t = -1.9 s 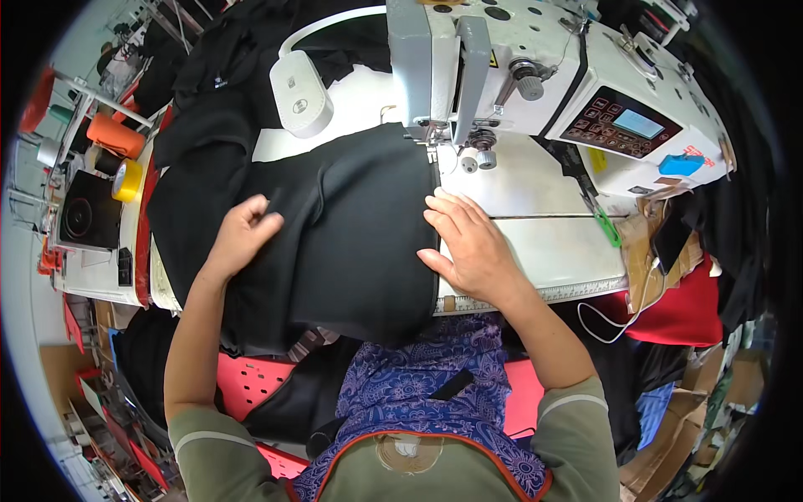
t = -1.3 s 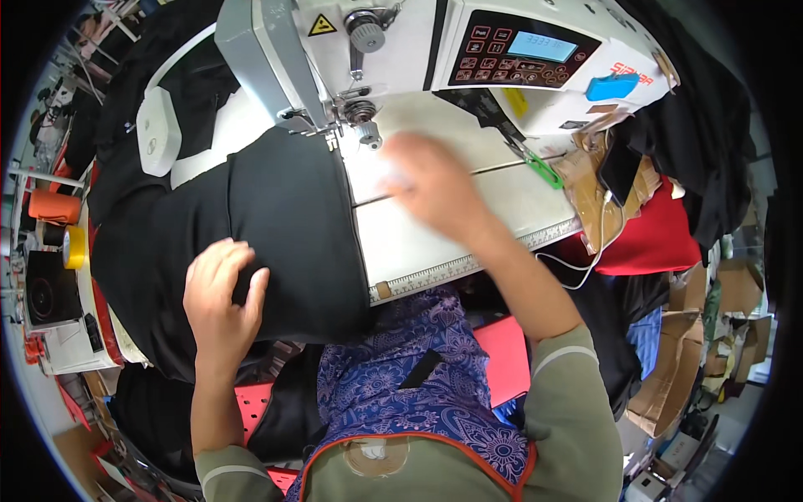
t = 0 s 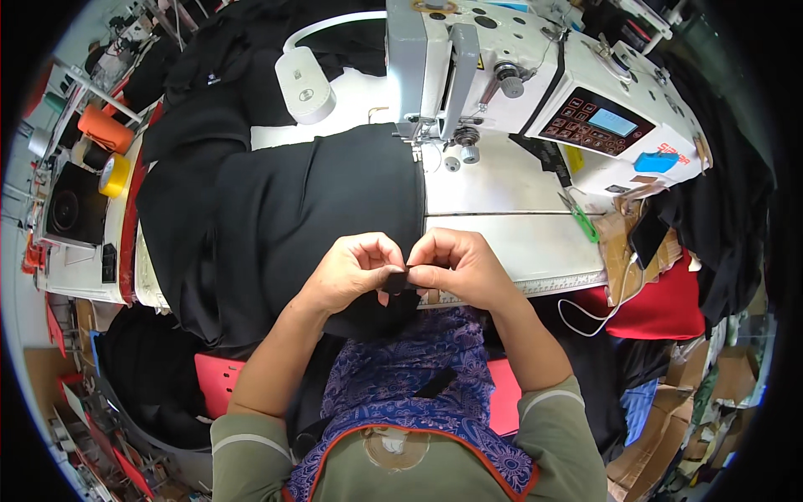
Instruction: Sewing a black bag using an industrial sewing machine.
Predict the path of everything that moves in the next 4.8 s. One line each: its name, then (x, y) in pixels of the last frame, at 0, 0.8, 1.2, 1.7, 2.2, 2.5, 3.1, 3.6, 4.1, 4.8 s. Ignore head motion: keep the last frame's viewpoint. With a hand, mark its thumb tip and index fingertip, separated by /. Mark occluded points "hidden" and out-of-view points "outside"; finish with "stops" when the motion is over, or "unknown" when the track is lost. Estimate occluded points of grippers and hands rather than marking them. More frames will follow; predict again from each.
black fabric garment: (295, 226) (295, 226) (295, 226) (295, 226) (272, 228) (267, 228) (264, 231) (267, 225) (265, 227) (264, 220)
small black label: (397, 281) (394, 242) (388, 253) (384, 238) (395, 182) (386, 189) (402, 174) stops
left hand: (403, 271)/(396, 265) (381, 239)/(378, 239) (386, 240)/(385, 238) (377, 226)/(376, 230) (397, 182)/(390, 183) (380, 181)/(374, 181) (400, 164)/(387, 174) (397, 162)/(388, 173) (398, 166)/(390, 175) (386, 206)/(401, 181)
right hand: (409, 273)/(413, 271) (409, 243)/(402, 246) (395, 247)/(395, 250) (387, 236)/(388, 238) (423, 209)/(427, 196) (417, 224)/(418, 196) (431, 193)/(431, 178) (430, 179)/(423, 168) (431, 181)/(416, 171) (433, 185)/(412, 174)

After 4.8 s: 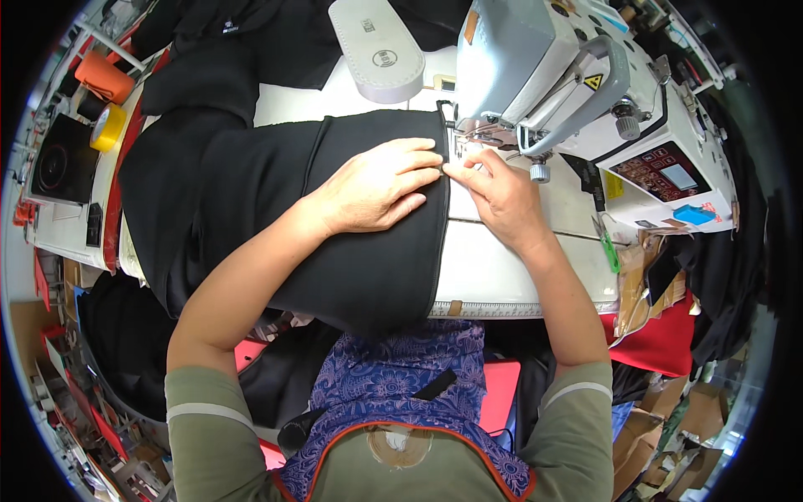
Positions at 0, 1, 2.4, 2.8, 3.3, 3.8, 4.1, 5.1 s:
black fabric garment: (276, 201) (287, 213) (308, 207) (303, 209) (299, 196) (280, 195) (285, 190) (294, 209)
left hand: (414, 197)/(437, 172) (421, 212)/(439, 185) (423, 198)/(441, 169) (426, 181)/(445, 155) (431, 167)/(436, 142) (406, 220)/(421, 184) (417, 229)/(435, 185) (428, 218)/(445, 178)
right hand: (469, 182)/(449, 167) (482, 197)/(457, 180) (474, 200)/(458, 182) (472, 187)/(458, 171) (473, 171)/(480, 176) (476, 185)/(483, 179) (452, 215)/(452, 197) (464, 210)/(463, 184)

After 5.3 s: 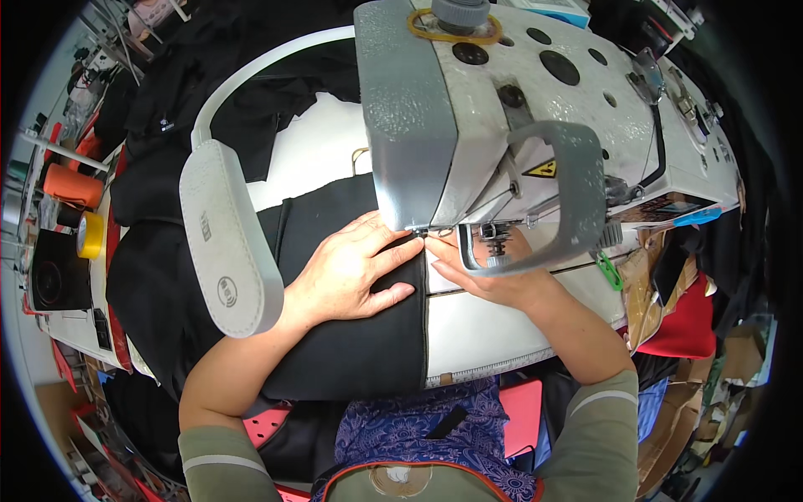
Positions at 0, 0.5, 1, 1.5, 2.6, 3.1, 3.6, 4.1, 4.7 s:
black fabric garment: (282, 314) (278, 297) (275, 321) (273, 311) (254, 300) (250, 335) (253, 342) (262, 328) (263, 310)
small black label: hidden hidden hidden hidden hidden (459, 304) (518, 357) (549, 354) hidden
left hand: (406, 288)/(414, 244) (403, 286)/(412, 239) (405, 284)/(412, 238) (400, 282)/(404, 243) (374, 195)/(360, 165) (222, 323)/(179, 276) (129, 326)/(134, 315) (256, 324)/(212, 293) (131, 269)/(130, 256)
right hand: (444, 264)/(436, 240) (439, 262)/(433, 243) (439, 261)/(428, 234) (438, 262)/(431, 238) (432, 278)/(426, 272) (317, 352)/(305, 323) (390, 359)/(398, 355) (440, 357)/(456, 349) (311, 307)/(295, 233)

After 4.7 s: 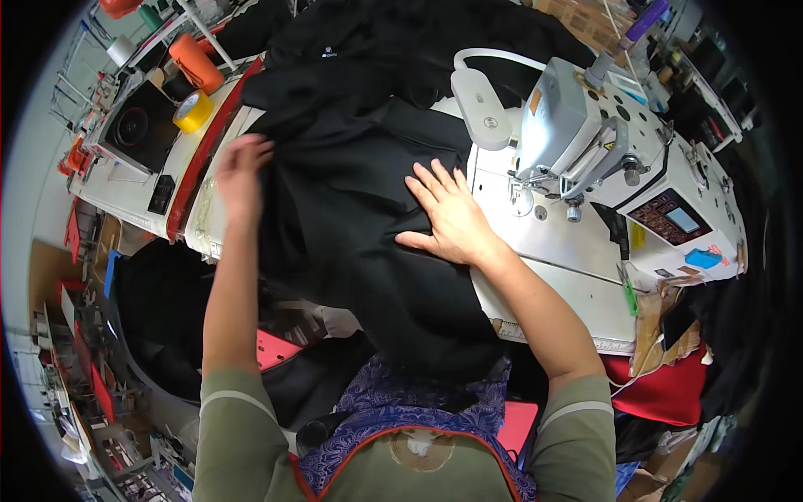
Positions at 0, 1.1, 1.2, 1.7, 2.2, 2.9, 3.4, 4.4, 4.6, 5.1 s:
black fabric garment: (358, 226) (346, 226) (337, 229) (333, 227) (333, 213) (335, 211) (300, 207) (367, 230) (371, 229) (384, 221)
left hand: (250, 142)/(254, 132) (178, 311)/(187, 289) (139, 265)/(145, 256) (312, 123)/(320, 93) (312, 280)/(316, 232) (321, 240)/(321, 224) (186, 135)/(192, 135) (477, 210)/(475, 199) (474, 204)/(463, 195) (481, 183)/(467, 170)
right hand: (400, 239)/(411, 178) (405, 272)/(400, 229) (392, 273)/(394, 228) (377, 254)/(390, 201) (389, 229)/(382, 190) (389, 206)/(395, 167) (427, 170)/(423, 142) (490, 261)/(497, 243) (495, 255)/(510, 227) (509, 236)/(522, 216)

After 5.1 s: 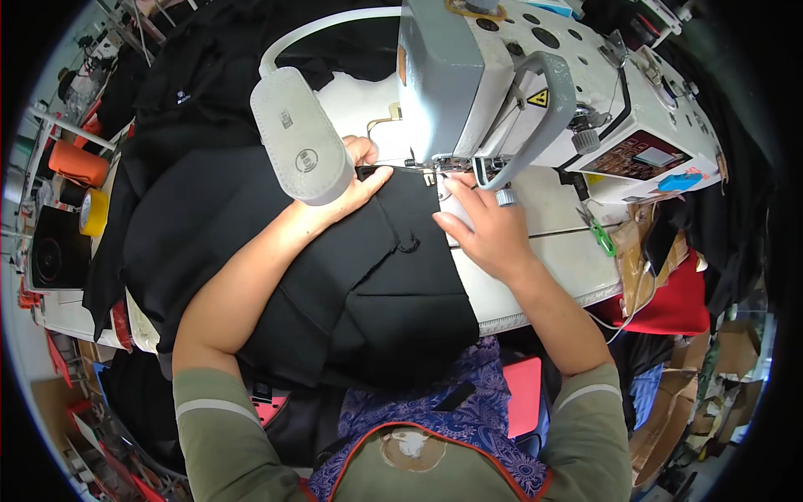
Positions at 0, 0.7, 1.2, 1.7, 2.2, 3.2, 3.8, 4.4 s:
black fabric garment: (295, 264) (280, 280) (294, 275) (273, 283) (268, 267) (278, 279) (253, 288) (260, 285)
left hand: (386, 173)/(365, 165) (187, 251)/(179, 231) (326, 247)/(338, 198) (387, 225)/(398, 186) (404, 224)/(404, 184) (404, 323)/(418, 302) (407, 305)/(409, 301) (411, 347)/(416, 309)
right hand: (438, 224)/(445, 197) (350, 357)/(325, 310) (360, 357)/(343, 323) (410, 336)/(405, 297) (434, 322)/(426, 301) (449, 310)/(441, 292) (466, 305)/(438, 281) (464, 322)/(450, 311)

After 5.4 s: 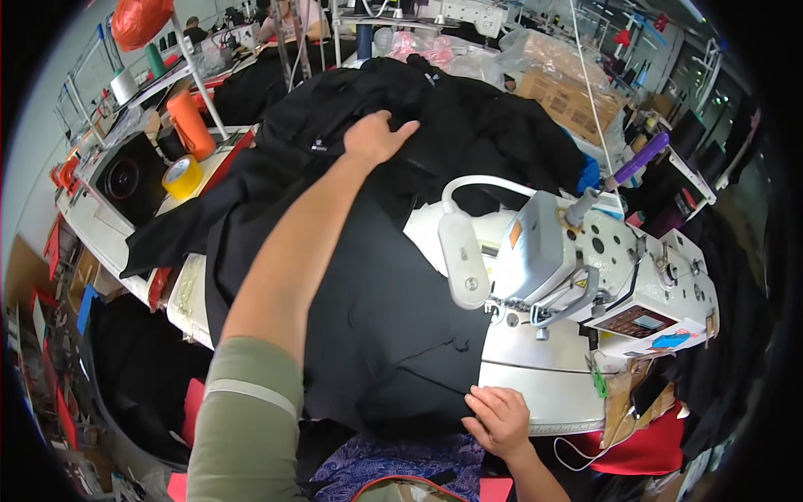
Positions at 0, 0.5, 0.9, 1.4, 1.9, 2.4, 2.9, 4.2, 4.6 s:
black fabric garment: (358, 301) (367, 297) (342, 326) (447, 384) stops
black fabric garment: (401, 144) (401, 96) (265, 103) (324, 317) (239, 361) (164, 337) (287, 308) (327, 311) (313, 318)
left hand: (408, 134)/(387, 122) outside (51, 159)/(69, 114) (197, 373)/(218, 349) (120, 387)/(142, 355) (61, 188)/(58, 244) (69, 126)/(106, 88) (335, 220)/(321, 183) (260, 222)/(253, 207)
right hand: (464, 419)/(470, 399) (465, 417)/(470, 400) (475, 412)/(477, 398) (382, 411)/(379, 373) (383, 339)/(393, 283) (241, 375)/(188, 324) (384, 388)/(395, 343) (355, 397)/(369, 390) (332, 361)/(328, 372)

